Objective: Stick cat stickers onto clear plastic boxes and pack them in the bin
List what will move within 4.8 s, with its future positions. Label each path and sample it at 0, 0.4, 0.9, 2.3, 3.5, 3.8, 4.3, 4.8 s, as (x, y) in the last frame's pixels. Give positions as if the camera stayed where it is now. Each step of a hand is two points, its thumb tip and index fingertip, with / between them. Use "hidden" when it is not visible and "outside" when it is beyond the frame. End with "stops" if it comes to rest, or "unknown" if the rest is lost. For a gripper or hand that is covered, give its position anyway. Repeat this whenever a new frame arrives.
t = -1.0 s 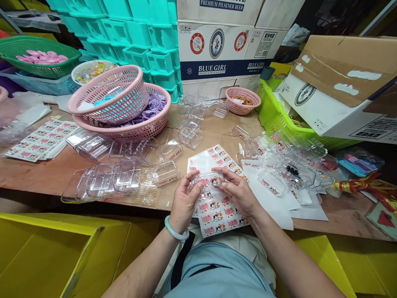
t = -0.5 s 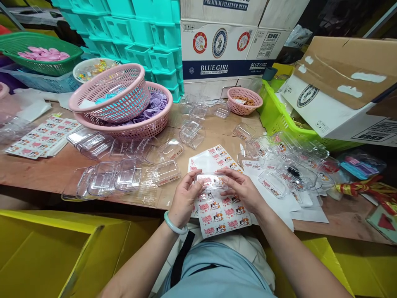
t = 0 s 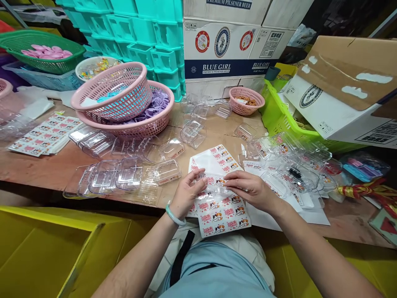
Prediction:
left hand: (209, 178)/(206, 169) (211, 179)/(208, 171) (211, 181)/(205, 173) (215, 187)/(207, 179) (205, 178)/(204, 175) stops
right hand: (231, 188)/(223, 187) (228, 185)/(228, 189) (245, 169)/(240, 168) (230, 180)/(231, 183) (234, 175)/(239, 178) (227, 179)/(232, 182) (227, 178)/(231, 181) (225, 177)/(229, 180)

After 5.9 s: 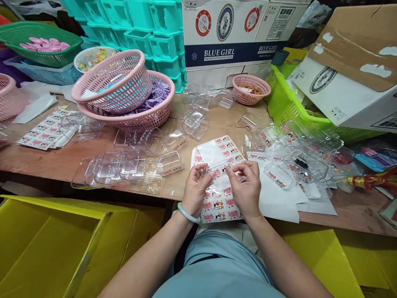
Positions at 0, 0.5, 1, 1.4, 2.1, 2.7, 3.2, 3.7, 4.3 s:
clear plastic box: (216, 173) (218, 169) (177, 139) (171, 139) stops
cat sticker sheet: (220, 160) (220, 160) (220, 160) (219, 160) (237, 149) (213, 158) (215, 155) (215, 156) (220, 160)
left hand: (213, 172)/(207, 166) (214, 173)/(207, 166) (183, 152)/(176, 135) (178, 145)/(171, 136) (220, 176)/(219, 163) (217, 174)/(220, 172) (226, 173)/(229, 170) (227, 174)/(230, 173) (226, 177)/(229, 174)
right hand: (229, 168)/(231, 172) (223, 169)/(234, 157) (205, 145)/(200, 141) (216, 185)/(214, 162) (227, 170)/(223, 162) (234, 179)/(226, 170) (228, 180)/(225, 175) (227, 181)/(225, 172) (246, 170)/(240, 167)

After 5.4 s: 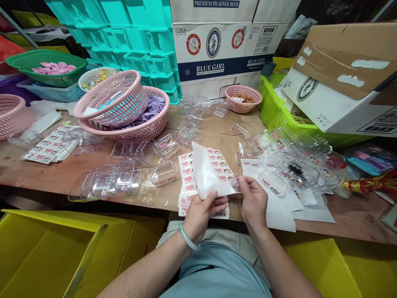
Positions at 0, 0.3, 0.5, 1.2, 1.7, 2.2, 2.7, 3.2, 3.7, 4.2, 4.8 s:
cat sticker sheet: (211, 172) (199, 178) stops
clear plastic box: (189, 133) (189, 133) (189, 133) (189, 133) (189, 133) (196, 133) (199, 147) (204, 166) (208, 174) stops
cat sticker: (235, 184) (250, 173) (215, 185) (210, 133) (208, 111) (211, 122) (216, 135) (221, 151) (217, 175) (213, 177) (213, 177)
left hand: (219, 190)/(222, 188) (208, 201)/(221, 227) (212, 195)/(223, 199) (216, 172)/(217, 170) (199, 151)/(194, 143) (187, 140)/(182, 134) (203, 154)/(196, 139) (197, 168)/(196, 159) (198, 175)/(199, 166) (198, 175)/(200, 166) (203, 178)/(202, 167)
right hand: (241, 178)/(239, 177) (256, 176)/(256, 172) (219, 199)/(213, 190) (227, 130)/(233, 110) (203, 127)/(206, 108) (195, 143)/(186, 133) (204, 156)/(211, 131) (213, 156)/(219, 146) (217, 175)/(218, 181) (212, 177)/(221, 186) (211, 175)/(219, 186)

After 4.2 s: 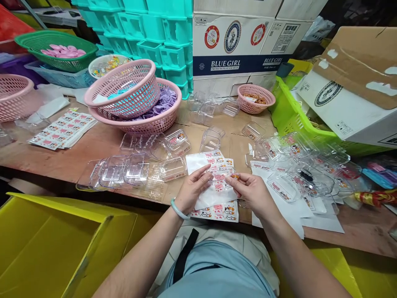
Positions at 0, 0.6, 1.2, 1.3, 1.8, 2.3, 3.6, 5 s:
clear plastic box: (218, 175) (218, 174) (222, 172) (222, 176) (241, 143) stops
cat sticker: (228, 177) (227, 178) (228, 177) (224, 182) (240, 144) stops
left hand: (210, 174)/(210, 165) (216, 177)/(213, 166) (220, 182)/(215, 169) (221, 184)/(219, 168) (212, 182)/(213, 181) (215, 219)/(219, 233) (222, 197)/(225, 192) (224, 199)/(226, 204)
right hand: (226, 177)/(233, 188) (224, 175)/(231, 187) (229, 177)/(236, 161) (236, 179)/(230, 166) (230, 159)/(235, 143) (220, 217)/(215, 205) (224, 204)/(223, 195) (224, 200)/(220, 198)

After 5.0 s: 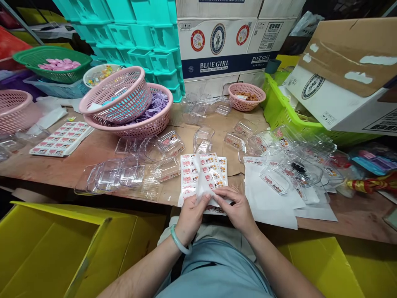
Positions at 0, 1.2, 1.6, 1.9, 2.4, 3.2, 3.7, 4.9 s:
cat sticker sheet: (208, 178) (210, 188) stops
clear plastic box: (203, 139) (203, 139) (200, 140) (201, 144) (209, 161) (213, 168) (212, 170) (216, 178)
cat sticker: (214, 190) (221, 178) (185, 122) (213, 118) (218, 129) (222, 176) (219, 179) (219, 187)
left hand: (214, 193)/(218, 199) (216, 182)/(221, 183) (203, 159)/(204, 156) (188, 145)/(196, 147) (207, 162)/(193, 146) (203, 177)/(205, 168) (203, 177)/(206, 168) (212, 184)/(212, 165)
right hand: (216, 195)/(213, 193) (226, 176)/(223, 172) (203, 139)/(193, 125) (214, 135)/(218, 119) (214, 139)/(219, 129) (221, 175)/(224, 185) (219, 177)/(223, 189) (226, 182)/(222, 166)

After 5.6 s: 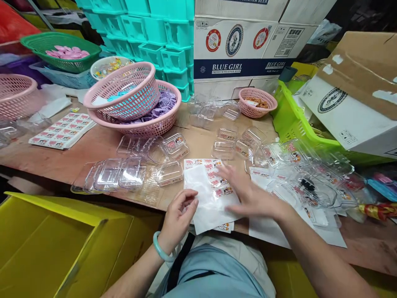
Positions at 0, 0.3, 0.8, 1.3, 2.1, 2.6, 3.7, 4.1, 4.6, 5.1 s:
cat sticker sheet: (212, 197) (219, 199) (213, 204) (213, 202) (218, 195) (216, 194) (243, 218) stops
clear plastic box: (223, 150) (223, 150) (223, 150) (223, 150) (223, 150) (223, 150) (223, 150) (220, 150) (213, 188) (216, 181)
cat sticker: hidden hidden hidden hidden hidden (229, 192) (224, 183) (220, 133) (232, 156) (239, 159)
left hand: (199, 201)/(200, 196) (192, 204)/(182, 185) (204, 195)/(216, 191) (212, 206)/(215, 198) (220, 199)/(224, 192) (224, 198)/(226, 190) (221, 184)/(225, 182) (212, 174)/(217, 173) (205, 168)/(218, 172) (208, 183)/(207, 169)
right hand: (227, 192)/(220, 168) (252, 220)/(238, 209) (239, 230)/(224, 224) (219, 213)/(222, 189) (232, 201)/(229, 190) (230, 202)/(226, 192) (229, 185)/(228, 178) (216, 154)/(214, 128) (225, 201)/(233, 149) (235, 180)/(238, 155)

